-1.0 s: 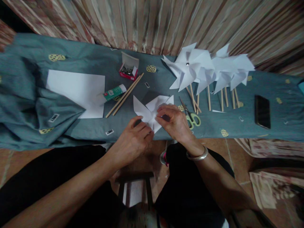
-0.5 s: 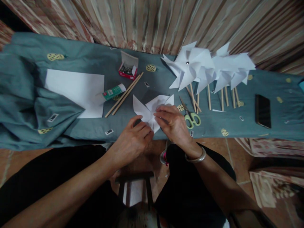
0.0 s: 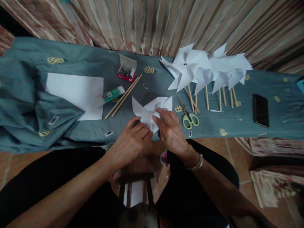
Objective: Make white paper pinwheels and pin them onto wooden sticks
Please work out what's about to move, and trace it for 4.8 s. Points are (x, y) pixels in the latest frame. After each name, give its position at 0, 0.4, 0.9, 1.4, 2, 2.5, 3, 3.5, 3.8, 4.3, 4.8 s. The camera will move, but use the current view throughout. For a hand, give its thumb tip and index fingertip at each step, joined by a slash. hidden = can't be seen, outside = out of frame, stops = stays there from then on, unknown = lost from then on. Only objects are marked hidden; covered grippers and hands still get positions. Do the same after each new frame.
left hand: (150, 137)/(151, 137) (149, 133)/(151, 130) (155, 135)/(155, 125) (154, 133)/(158, 123) (151, 132)/(158, 127) (154, 134)/(156, 128) (155, 134)/(156, 127) (156, 134)/(156, 127) (155, 134)/(157, 127) (154, 132)/(157, 126) (154, 131)/(158, 124)
right hand: (159, 125)/(151, 118) (157, 128)/(149, 116) (160, 125)/(148, 117) (164, 124)/(152, 117) (165, 123)/(152, 116) (176, 116)/(167, 109) (174, 110)/(172, 104) (172, 110)/(170, 105) (171, 112)/(167, 111) (165, 118)/(160, 116) (167, 118)/(161, 116)

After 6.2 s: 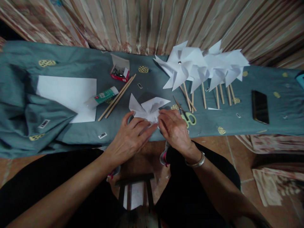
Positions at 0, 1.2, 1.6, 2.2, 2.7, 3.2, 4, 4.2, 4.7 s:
left hand: (148, 134)/(157, 127) (145, 126)/(150, 121) (146, 125)/(150, 121) (146, 126)/(149, 122) (146, 126)/(150, 122) (146, 127)/(150, 121) (142, 113)/(146, 110) (140, 112)/(141, 103) (131, 113)/(132, 101)
right hand: (160, 120)/(155, 119) (161, 118)/(157, 116) (158, 119)/(155, 116) (158, 119)/(154, 116) (156, 122)/(151, 115) (156, 123)/(147, 115) (155, 123)/(147, 114) (156, 124)/(147, 115) (150, 128)/(150, 116)

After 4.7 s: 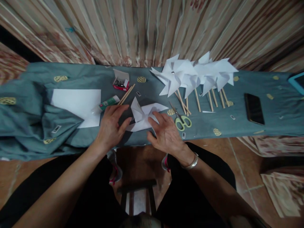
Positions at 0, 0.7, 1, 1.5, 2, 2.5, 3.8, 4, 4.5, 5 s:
white paper pinwheel without a stick: (145, 116) (145, 116) (145, 116) (146, 114) (146, 116) (146, 116) (140, 116) (140, 116) (139, 115) (146, 118)
left hand: (131, 118)/(131, 107) (124, 123)/(123, 115) (128, 123)/(130, 123) (119, 110)/(139, 114) (128, 107)/(142, 111) (116, 102)/(139, 112) (143, 119)/(141, 112) (143, 119)/(142, 112) (142, 117)/(138, 111) (150, 123)/(144, 118)
right hand: (148, 131)/(148, 120) (149, 123)/(147, 122) (149, 123)/(147, 121) (150, 122)/(146, 121) (150, 123)/(147, 121) (140, 136)/(147, 117) (137, 143)/(141, 119) (137, 144)/(142, 119) (152, 127)/(156, 104) (146, 123)/(147, 119)

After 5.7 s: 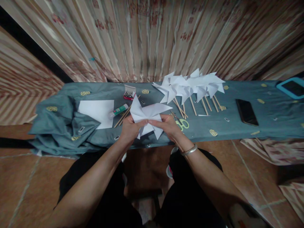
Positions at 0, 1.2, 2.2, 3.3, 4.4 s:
white paper pinwheel without a stick: (148, 118) (85, 94) (76, 100) stops
left hand: (151, 121)/(147, 118) (94, 96)/(85, 94) (83, 101)/(77, 98) stops
right hand: (148, 122)/(149, 120) (164, 104)/(163, 105) (130, 94)/(129, 95) (128, 95)/(128, 94) unknown

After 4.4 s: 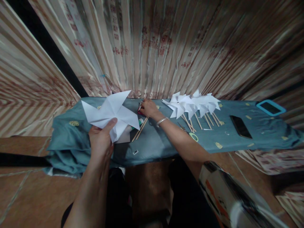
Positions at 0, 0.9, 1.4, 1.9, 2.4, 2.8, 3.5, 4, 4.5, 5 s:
white paper pinwheel without a stick: (114, 117) (122, 118) (144, 119) (147, 119) (150, 120) (158, 122) (169, 124) stops
small metal thumbtack: hidden (156, 119) (170, 129) (167, 128) (166, 131) (177, 126) (172, 128) stops
left hand: (120, 119)/(111, 115) (127, 120)/(119, 119) (148, 119)/(141, 118) (151, 119)/(144, 118) (153, 123)/(147, 120) (161, 124)/(156, 122) (172, 127)/(168, 125) stops

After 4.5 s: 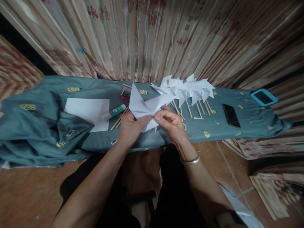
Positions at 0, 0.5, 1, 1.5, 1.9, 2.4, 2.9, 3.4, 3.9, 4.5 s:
white paper pinwheel without a stick: (150, 113) (150, 113) (149, 113) (149, 113) (147, 116) (147, 118) (147, 119) (146, 121) (146, 121) (146, 119)
left hand: (153, 117)/(148, 111) (153, 117)/(148, 113) (151, 116)/(149, 115) (150, 118)/(148, 117) (149, 119)/(146, 117) (150, 121)/(147, 118) (148, 121)/(146, 118) (147, 121)/(145, 119) stops
right hand: (154, 118)/(154, 117) (154, 118)/(153, 117) (152, 117)/(152, 118) (151, 117)/(152, 118) (150, 119)/(158, 105) (151, 120)/(161, 102) (149, 121)/(156, 105) (148, 122)/(153, 110) (148, 122)/(153, 111) (147, 122)/(150, 113)

